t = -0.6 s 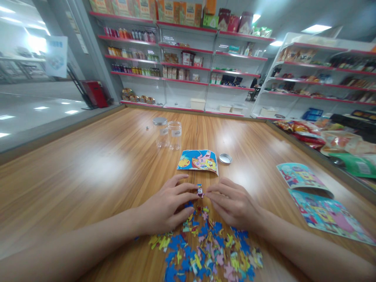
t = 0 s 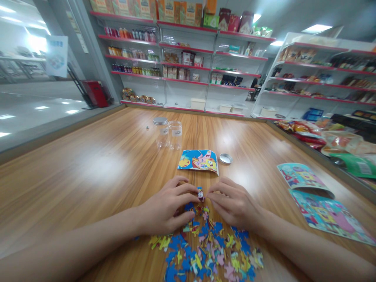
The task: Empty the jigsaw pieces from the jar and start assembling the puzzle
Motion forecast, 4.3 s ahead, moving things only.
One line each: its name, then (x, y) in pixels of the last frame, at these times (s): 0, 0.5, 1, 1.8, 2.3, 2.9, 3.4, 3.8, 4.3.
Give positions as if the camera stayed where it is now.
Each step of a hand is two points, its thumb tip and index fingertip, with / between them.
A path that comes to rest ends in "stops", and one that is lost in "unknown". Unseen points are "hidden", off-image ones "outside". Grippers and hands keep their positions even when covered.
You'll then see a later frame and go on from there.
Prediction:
right hand: (215, 201)/(206, 200) (211, 200)/(209, 203) (215, 195)/(221, 200) (214, 194)/(222, 199) (214, 197)/(220, 202) (211, 207)/(206, 202) (210, 211)/(207, 205) (213, 206)/(208, 204) (211, 201)/(212, 199)

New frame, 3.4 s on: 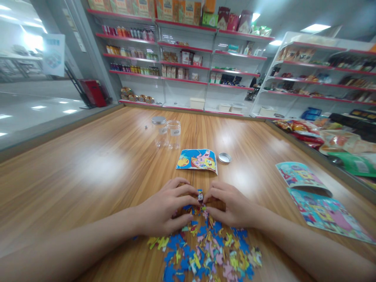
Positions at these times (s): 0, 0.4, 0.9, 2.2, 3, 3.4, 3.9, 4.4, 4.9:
right hand: (209, 210)/(205, 204) (211, 205)/(207, 204) (210, 200)/(211, 198) (210, 224)/(208, 221) (212, 252)/(210, 238) (218, 257)/(217, 241) (221, 268)/(218, 239) (215, 252)/(218, 237) (216, 253)/(215, 231)

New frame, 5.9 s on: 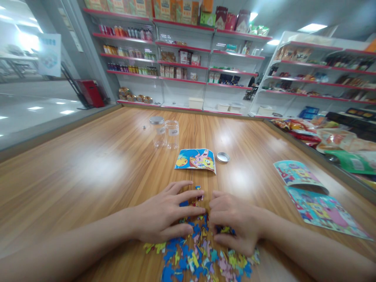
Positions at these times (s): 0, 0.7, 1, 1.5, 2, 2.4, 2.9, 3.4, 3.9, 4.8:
left hand: (190, 234)/(205, 213) (191, 274)/(209, 236) (191, 274)/(207, 235) (193, 231)/(203, 208) (193, 231)/(202, 208) (193, 232)/(202, 209) (193, 233)/(204, 208) (194, 232)/(206, 206) (194, 230)/(205, 206) (194, 229)/(205, 206)
right hand: (219, 243)/(216, 236) (217, 245)/(212, 233) (216, 244)/(213, 232) (217, 245)/(214, 233) (217, 237)/(213, 232) (220, 238)/(216, 236) (210, 188)/(211, 188) (209, 190)/(208, 192) (210, 194)/(208, 191) (209, 194)/(206, 191)

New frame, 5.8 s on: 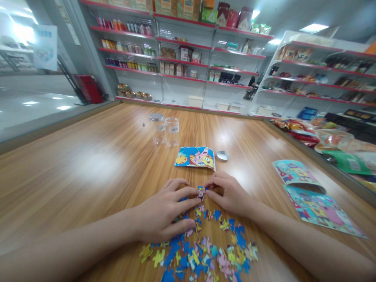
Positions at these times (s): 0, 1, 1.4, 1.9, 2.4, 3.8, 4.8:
left hand: (193, 226)/(204, 204) (194, 226)/(206, 203) (194, 227)/(205, 204) (193, 226)/(205, 204) (193, 225)/(205, 204) (192, 222)/(199, 210) (184, 198)/(190, 202)
right hand: (208, 192)/(206, 189) (208, 191)/(206, 190) (208, 191)/(205, 190) (209, 192)/(206, 192) (210, 192)/(209, 193) (212, 219)/(209, 219) (209, 217)/(206, 217)

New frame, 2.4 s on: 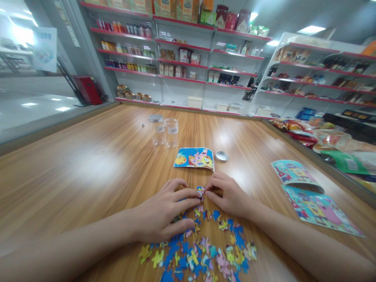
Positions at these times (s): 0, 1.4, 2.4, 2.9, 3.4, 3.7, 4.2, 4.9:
left hand: (192, 225)/(204, 204) (191, 222)/(198, 210) (183, 199)/(189, 202) (182, 193)/(187, 197) (187, 216)/(195, 215) (186, 219)/(195, 220) (187, 230)/(198, 223) (186, 235)/(198, 232)
right hand: (209, 192)/(208, 193) (211, 219)/(208, 219) (208, 217)/(205, 217) (206, 217)/(198, 217) (207, 221)/(198, 218) (205, 229)/(199, 217) (204, 222)/(200, 216) (204, 221)/(197, 217)

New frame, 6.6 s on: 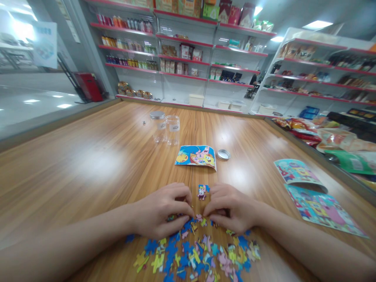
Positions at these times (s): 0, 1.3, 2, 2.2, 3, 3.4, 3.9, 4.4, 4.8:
left hand: (187, 218)/(196, 220) (191, 212)/(202, 204) (191, 212)/(202, 205) (190, 212)/(201, 204) (183, 238)/(202, 233) (184, 236)/(204, 230) (184, 235)/(202, 229) (190, 218)/(201, 212) (191, 217)/(201, 211)
right hand: (213, 218)/(206, 220) (210, 193)/(206, 192) (216, 231)/(206, 220) (219, 249)/(204, 224) (221, 261)/(200, 220) (218, 250)/(201, 221) (217, 234)/(205, 219) (224, 220)/(218, 222) (211, 198)/(207, 198)

